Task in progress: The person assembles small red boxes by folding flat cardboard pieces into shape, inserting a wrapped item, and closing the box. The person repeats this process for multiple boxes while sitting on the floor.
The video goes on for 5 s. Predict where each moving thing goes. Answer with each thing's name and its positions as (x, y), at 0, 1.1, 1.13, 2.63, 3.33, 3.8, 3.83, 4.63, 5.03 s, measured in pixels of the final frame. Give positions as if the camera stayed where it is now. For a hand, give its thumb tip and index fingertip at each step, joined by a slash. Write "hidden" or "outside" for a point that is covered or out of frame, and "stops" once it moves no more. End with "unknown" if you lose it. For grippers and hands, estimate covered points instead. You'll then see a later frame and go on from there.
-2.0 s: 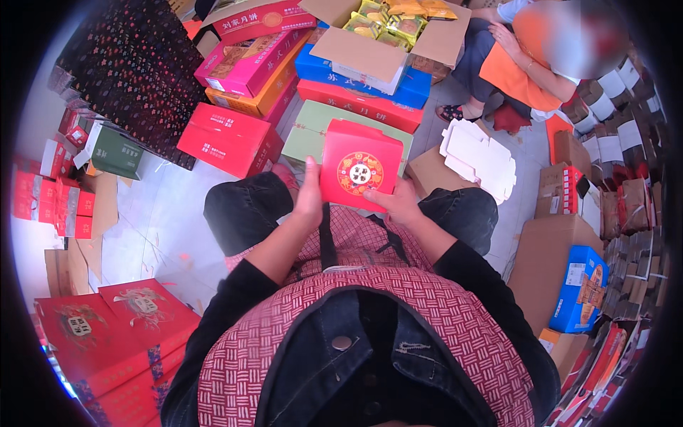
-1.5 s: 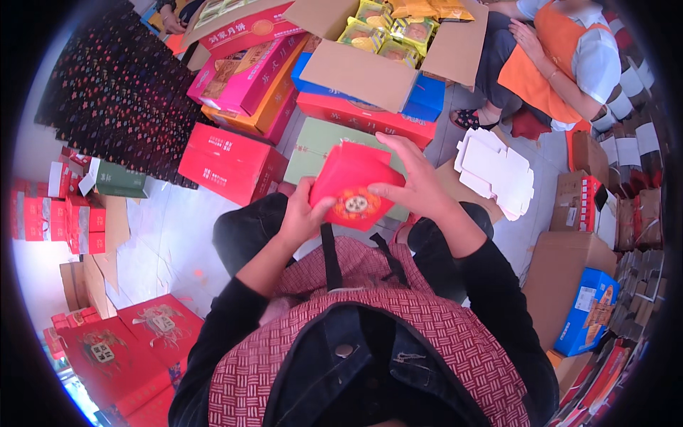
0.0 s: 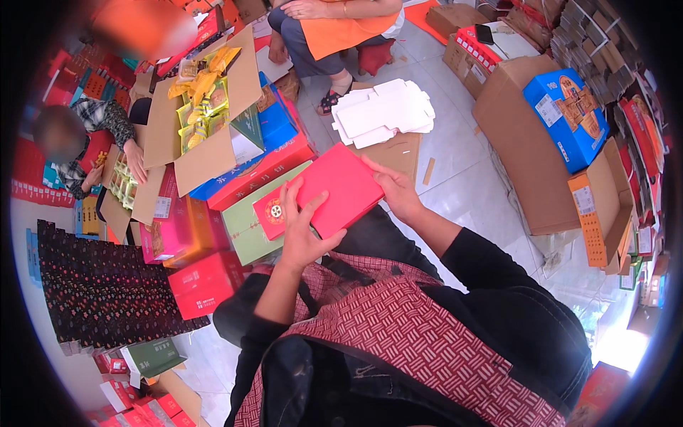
small red box with gold emblem: (335, 190) (263, 258) (253, 257) hidden hidden hidden hidden (240, 222) (240, 222)
red and white folding box blank: (382, 112) (382, 112) (382, 112) (382, 112) (384, 112) (383, 112) (384, 112) (329, 205) (324, 218)
left hand: (341, 231)/(326, 195) (249, 272)/(251, 260) (243, 270)/(242, 259) unknown
right hand: (374, 173)/(362, 159) (287, 197)/(283, 198) (286, 189)/(283, 188) (354, 138)/(357, 135) (349, 135)/(362, 126) (354, 134)/(357, 133) (354, 135)/(356, 134) (386, 243)/(372, 237) (403, 269)/(389, 251)

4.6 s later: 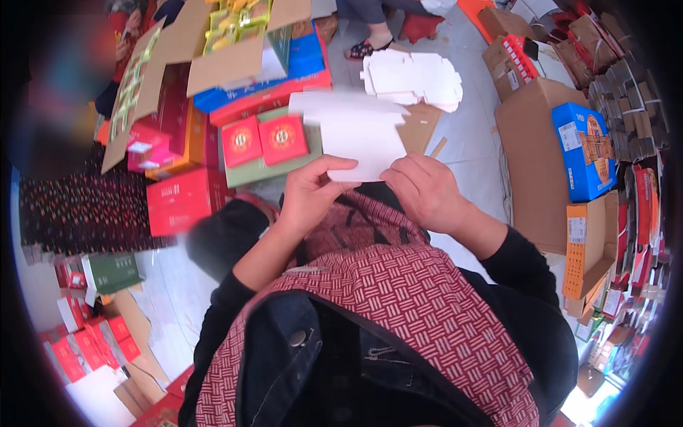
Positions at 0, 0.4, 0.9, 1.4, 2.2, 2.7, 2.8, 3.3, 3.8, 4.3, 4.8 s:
red and white folding box blank: (355, 130) (343, 146) (342, 142) (355, 138) (350, 145) (345, 135) (345, 135) (342, 137) (341, 138) (338, 146) (338, 155)
bunch of flat white and red box blanks: (355, 128) (343, 140) (341, 136) (354, 133) (350, 143) (346, 135) (346, 135) (343, 136) (343, 139) (339, 146) (339, 153)
left hand: (353, 185)/(351, 154) (349, 223)/(345, 208) (341, 219)/(345, 217) (337, 214)/(344, 205) (292, 195)/(263, 162) (313, 95)/(309, 92) (310, 95)/(308, 91) (303, 100)/(302, 96) (307, 95)/(304, 97) (300, 96)/(300, 95) (286, 106)/(286, 96)
right hand: (398, 189)/(388, 176) (402, 225)/(396, 201) (388, 211)/(388, 212) (381, 213)/(385, 207) (361, 91)/(356, 75) (345, 86)/(335, 63) (345, 84)/(334, 61) (337, 81)/(330, 76) (328, 97)/(327, 92) (302, 82)/(318, 83) (386, 158)/(363, 146)

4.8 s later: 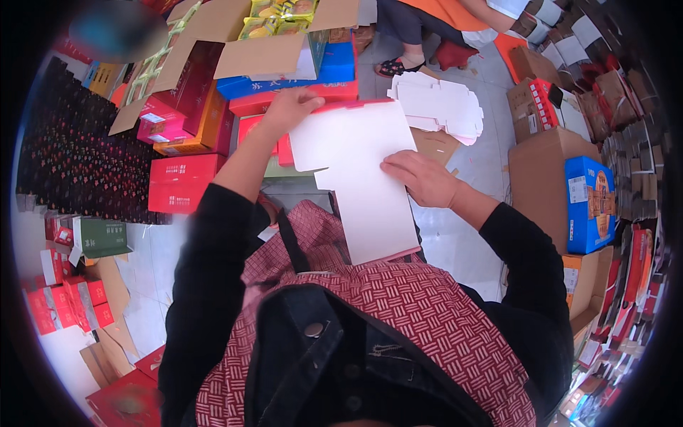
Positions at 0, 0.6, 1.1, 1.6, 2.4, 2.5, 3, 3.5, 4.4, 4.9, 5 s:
red and white folding box blank: (361, 171) (366, 168) (355, 128) (365, 162) (363, 140) (367, 147) (366, 178) (361, 178) (358, 184) (320, 105) (267, 60)
bunch of flat white and red box blanks: (361, 169) (366, 163) (355, 128) (366, 160) (361, 128) (363, 129) (370, 175) (368, 173) (356, 213) (347, 121) (347, 121)
left hand: (317, 109)/(318, 99) (341, 186)/(350, 178) (346, 166)/(341, 154) (346, 202)/(355, 187) (354, 183)/(349, 169) (354, 187)/(346, 173) (330, 199)/(323, 171) (306, 216)/(338, 213) (331, 239)/(330, 235) (278, 95)/(278, 66) (218, 62)/(216, 38)
right hand: (405, 183)/(386, 167) (397, 186)/(389, 175) (381, 164)/(382, 145) (403, 203)/(393, 192) (393, 175)/(389, 160) (404, 157)/(397, 139) (382, 239)/(381, 236) (352, 247)/(358, 244) (364, 184)/(362, 185) outside (439, 298)/(399, 310)

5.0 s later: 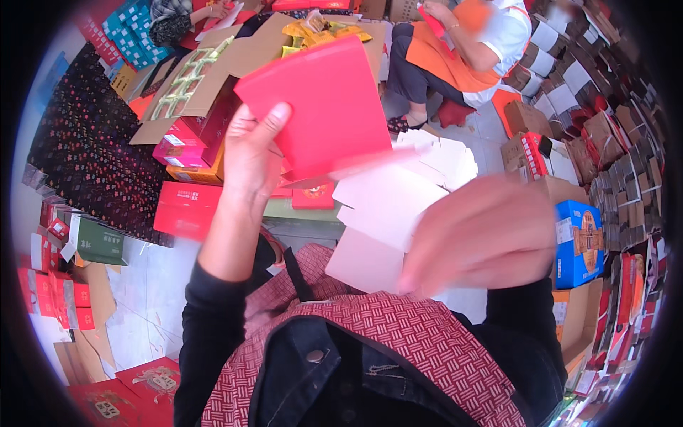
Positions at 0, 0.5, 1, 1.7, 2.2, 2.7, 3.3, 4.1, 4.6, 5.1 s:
red and white folding box blank: (323, 115) (347, 194) (357, 244) (373, 247) (380, 245) (380, 245) (373, 246) (366, 241) (363, 243) (360, 138)
left hand: (284, 107)/(282, 85) (312, 175)/(299, 147) (331, 243)/(319, 212) (355, 244)/(346, 218) (363, 245)/(355, 221) (364, 249)/(350, 223) (361, 235)/(365, 227) (357, 223)/(365, 218) (356, 224)/(362, 218) (311, 145)/(276, 114)
right hand: (461, 278)/(433, 295) (367, 101)/(323, 134) (357, 197)/(344, 198) (377, 233)/(350, 212) (392, 228)/(367, 206) (386, 225)/(366, 210) (387, 228)/(365, 212) (396, 224)/(378, 216) (396, 229)/(374, 221) (398, 149)/(397, 104)

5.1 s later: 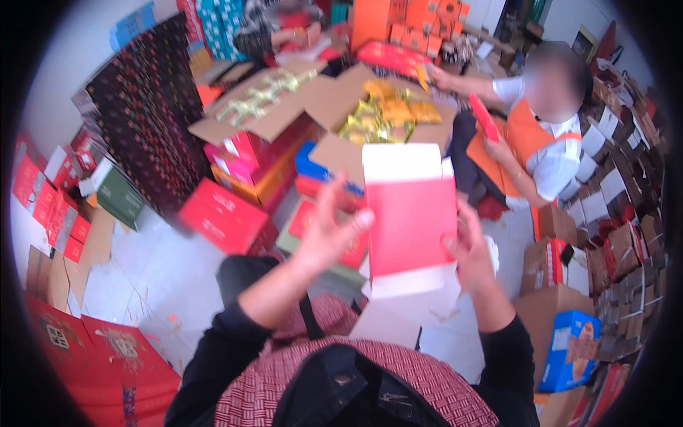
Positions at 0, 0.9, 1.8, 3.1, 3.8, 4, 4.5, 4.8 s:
red and white folding box blank: (410, 222) (404, 313) (413, 311) (413, 316) (403, 312) (405, 312) (399, 315) (395, 317)
left hand: (368, 216)/(345, 176) (394, 261)/(398, 252) (407, 277)/(408, 261) (404, 289)/(405, 269) (395, 276)/(392, 272) (391, 274)/(389, 272) (403, 299)/(403, 284) (397, 294)/(396, 284)
right hand: (439, 241)/(450, 201) (437, 278)/(438, 271) (429, 274)/(420, 267) (418, 276)/(422, 273) (436, 282)/(432, 276) (448, 284)/(441, 280) (436, 288)/(442, 290) (431, 291)/(437, 294)

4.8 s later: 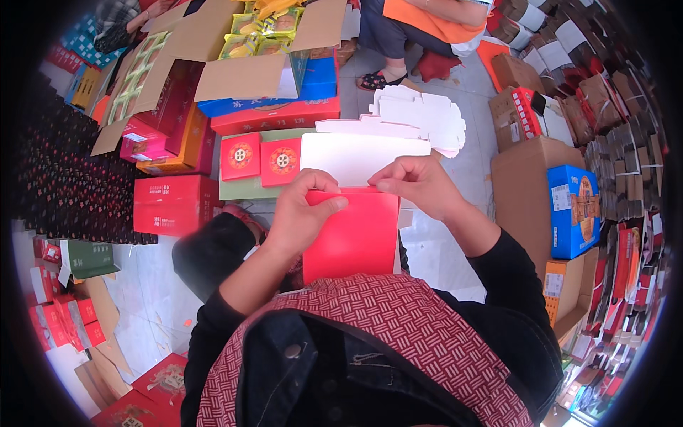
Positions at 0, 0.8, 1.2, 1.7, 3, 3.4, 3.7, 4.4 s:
red and white folding box blank: (351, 234) (342, 237) (312, 234) (171, 211) (217, 153) (216, 144) (201, 139) (197, 117)
bunch of flat white and red box blanks: (361, 156) (361, 156) (367, 186) (364, 126) (320, 160) stops
mooncake in yellow wrapper: hidden hidden hidden hidden (270, 46) (249, 46) (209, 31) hidden
left hand: (341, 205)/(334, 194) (338, 204)/(326, 192) (298, 201)/(299, 192) (145, 225)/(167, 212) (182, 172)/(201, 167) (181, 168)/(204, 162) (172, 171)/(194, 159) (180, 183)/(204, 147)
right hand: (382, 186)/(391, 187) (371, 194)/(365, 189) (403, 173)/(401, 158) (398, 132)/(397, 120) (274, 40)/(275, 35) (240, 52)/(244, 32) (200, 42)/(215, 22) (212, 126)/(239, 67)

